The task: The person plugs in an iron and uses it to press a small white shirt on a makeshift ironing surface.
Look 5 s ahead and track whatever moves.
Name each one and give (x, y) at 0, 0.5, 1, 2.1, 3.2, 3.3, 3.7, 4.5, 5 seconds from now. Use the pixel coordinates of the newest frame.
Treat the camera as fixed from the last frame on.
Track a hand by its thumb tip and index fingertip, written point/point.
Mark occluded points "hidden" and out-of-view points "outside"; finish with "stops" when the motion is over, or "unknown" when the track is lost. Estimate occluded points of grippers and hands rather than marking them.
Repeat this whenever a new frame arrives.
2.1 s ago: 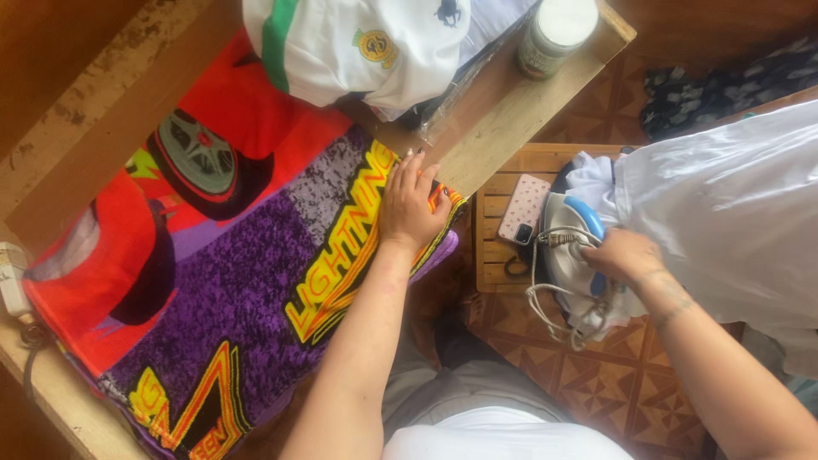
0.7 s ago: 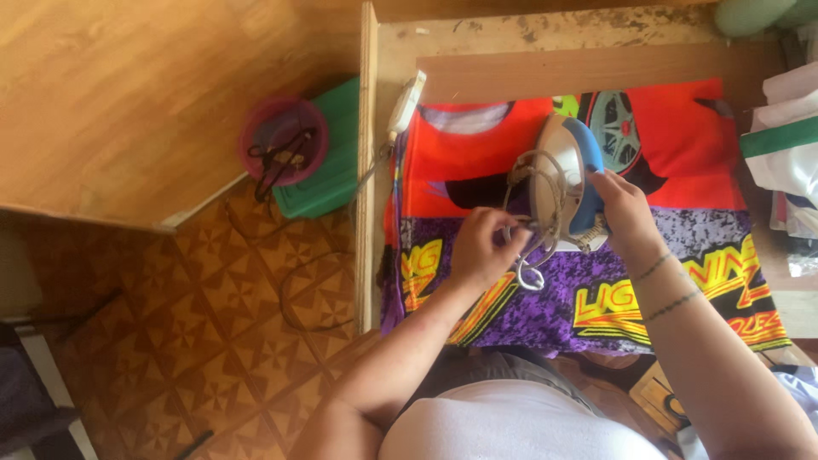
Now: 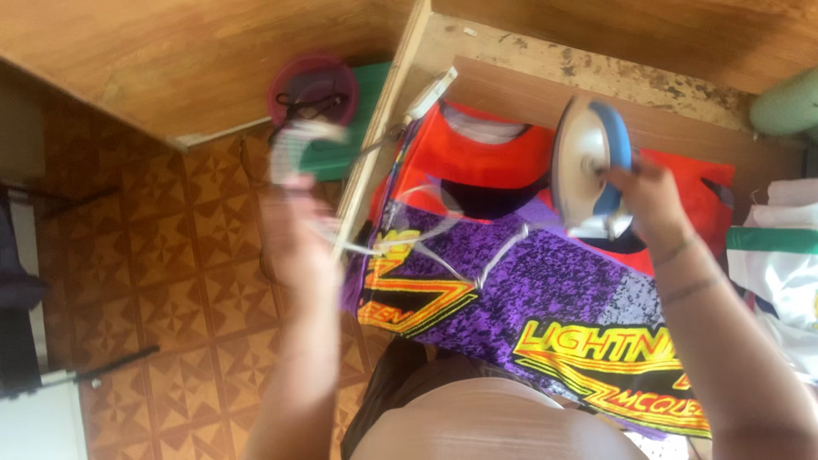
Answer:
blue and white iron: (592, 166) (571, 74) (574, 87) stops
white power strip: (431, 95) (431, 95) (431, 95) (436, 98) (433, 106) (437, 110) (435, 6) (422, 47) (422, 47)
left hand: (294, 194)/(301, 184) (52, 320)/(38, 291) (465, 213)/(473, 205) (438, 122)/(429, 95) (442, 128)/(416, 89) (444, 132)/(421, 93) (436, 57)/(416, 12) (334, 156)/(318, 122) (223, 315)/(220, 309)
right hand: (604, 171)/(601, 169) (590, 79)/(594, 61) (518, 126)/(473, 107) (450, 71)/(460, 77) (448, 97)/(462, 96) (454, 98)/(464, 97) (435, 189)/(436, 156) (649, 4)/(659, 9) (518, 33)/(527, 31)

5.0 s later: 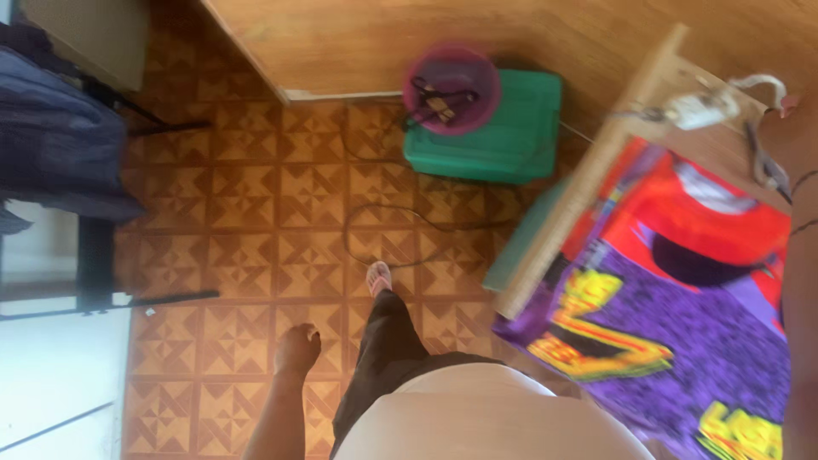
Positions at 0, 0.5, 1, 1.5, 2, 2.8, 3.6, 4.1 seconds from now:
plug with black extension cord: hidden hidden hidden hidden hidden (547, 90) outside outside
left hand: (318, 331)/(312, 322) (315, 209)/(321, 200) (330, 237)/(331, 231) (406, 155)/(409, 149) (447, 147)/(448, 134) (478, 77)/(479, 86) (478, 63)/(482, 65) (424, 112)/(426, 118)
right hand: (764, 125)/(775, 125) (505, 172)/(505, 167) (530, 237)/(535, 224) (467, 164)/(477, 140) (469, 194)/(474, 184) (511, 108)/(501, 103) (511, 2)/outside outside

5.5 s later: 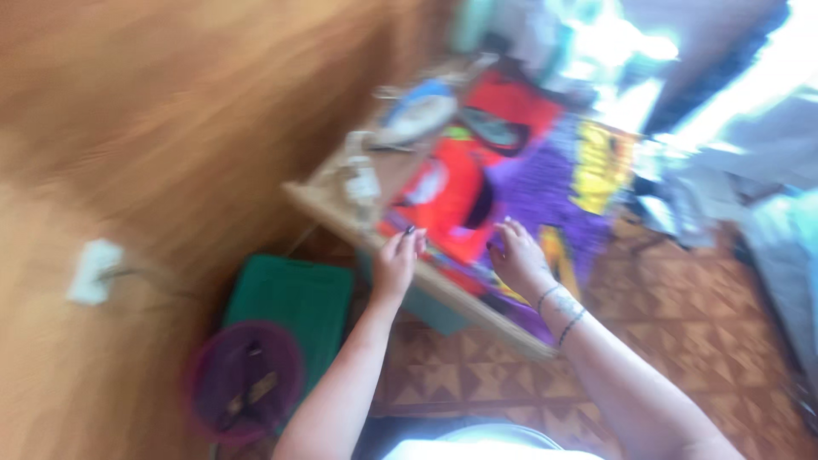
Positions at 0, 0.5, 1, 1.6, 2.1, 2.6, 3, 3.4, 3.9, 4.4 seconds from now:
white and green polo shirt on green hanger: hidden (574, 17) (574, 17) (574, 17) (596, 37) (653, 43) outside outside (808, 118) outside
small white collared shirt: hidden hidden outside outside outside outside outside (708, 2) outside outside
left hand: (412, 234)/(423, 233) (466, 229)/(433, 204) (466, 262)/(436, 237) (495, 204)/(458, 189) (506, 203)/(479, 185) (540, 87)/(536, 73) (539, 6)/(499, 7) (567, 21)/(547, 22) outside outside
right hand: (492, 246)/(497, 221) (560, 247)/(557, 211) (554, 212)/(551, 179) (583, 170)/(577, 163) (615, 3)/outside (663, 52)/(666, 38) outside outside outside/(806, 102) outside

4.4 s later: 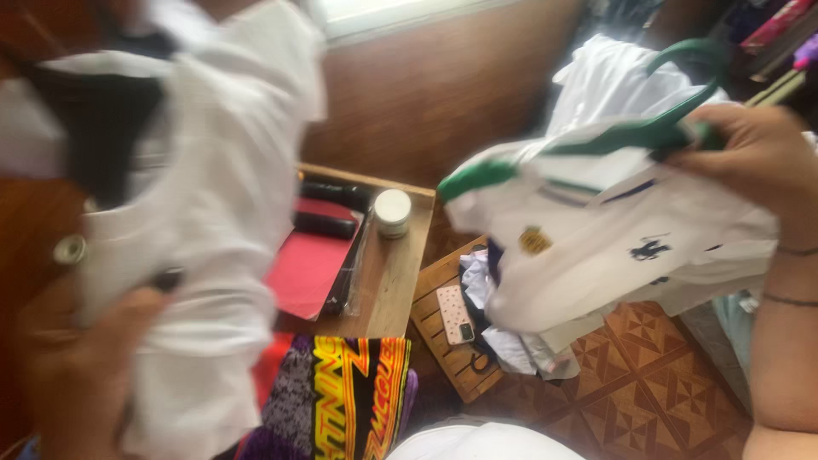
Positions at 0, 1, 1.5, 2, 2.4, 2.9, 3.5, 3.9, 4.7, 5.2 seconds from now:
white and green polo shirt on green hanger: (588, 230) (679, 112) (643, 91) (643, 91) (643, 91) (643, 91) hidden hidden hidden hidden
white T-shirt on black hanger: (204, 230) (477, 56) (407, 217) (446, 163) (612, 160) (642, 162) hidden hidden hidden hidden
small white collared shirt: (32, 134) (385, 52) (378, 123) (370, 173) (450, 221) (389, 188) outside outside outside outside
black plastic hanger: hidden (424, 17) (428, 91) (413, 100) (401, 107) (386, 115) (111, 352) (120, 403) outside outside
left hand: (162, 287)/(163, 268) (414, 148)/(420, 147) (404, 227)/(398, 239) (346, 245)/(377, 243) (397, 219)/(394, 218) (313, 250)/(309, 243) outside outside outside outside
right hand: (672, 164)/(673, 148) (570, 65)/(580, 25) (456, 127)/(460, 107) (503, 127)/(530, 115) (746, 48)/(763, 61) (664, 105)/(686, 94) (223, 342)/(238, 347) (205, 429)/(224, 434) (220, 435)/(233, 443) (138, 379)/(136, 372)

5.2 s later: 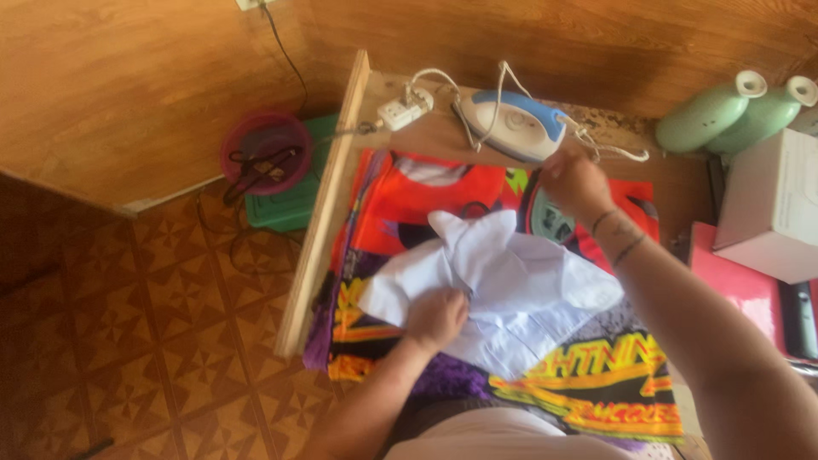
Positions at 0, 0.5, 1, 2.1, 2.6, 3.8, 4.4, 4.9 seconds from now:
blue and white iron: (514, 125) (503, 139) (534, 147) (551, 178) stops
small white collared shirt: (492, 287) (483, 287) (479, 289) (499, 308) (493, 312) (495, 292) (486, 307) (446, 326)
black plastic hanger: (478, 225) (468, 215) (467, 209) (477, 242) hidden (490, 293) (460, 313) outside
left hand: (466, 305)/(457, 307) (460, 308)/(452, 310) (456, 305)/(448, 306) (489, 295)/(495, 290) (490, 300)/(494, 296) (355, 251)/(379, 246) (410, 277)/(403, 290) (422, 255)/(415, 253)
right hand: (544, 175)/(548, 170) (516, 140)/(522, 129) (532, 186)/(523, 166) (509, 284)/(500, 296) (510, 286)/(498, 290) (663, 274)/(661, 291) (501, 344)/(490, 322) outside/(794, 401)

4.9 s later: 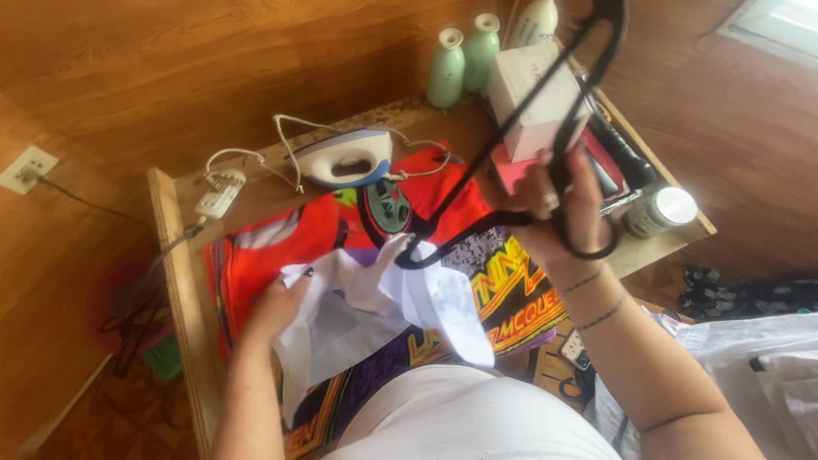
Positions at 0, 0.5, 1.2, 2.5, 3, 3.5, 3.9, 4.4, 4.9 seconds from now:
small white collared shirt: (371, 313) (390, 297) (400, 265) (370, 260) (382, 273) (387, 235) (401, 211) (362, 225) (305, 207)
black plastic hanger: (537, 166) (642, 193) (607, 178) (607, 178) (607, 178) (607, 178) (607, 178) (607, 178) hidden
left hand: (307, 274)/(308, 277) (313, 270)/(320, 278) (374, 256)/(380, 236) (333, 337)/(334, 338) (328, 239)/(326, 226) (338, 184)/(341, 196) (470, 221)/(465, 237) (259, 217)/(266, 227) (207, 269)/(243, 246)
right hand: (579, 150)/(547, 181) (666, 148)/(657, 154) (390, 262)/(368, 260) (430, 275)/(417, 282) (467, 271)/(444, 269) (454, 206)/(451, 202) (348, 194)/(339, 192) (357, 223)/(343, 210) (384, 72)/(383, 54)

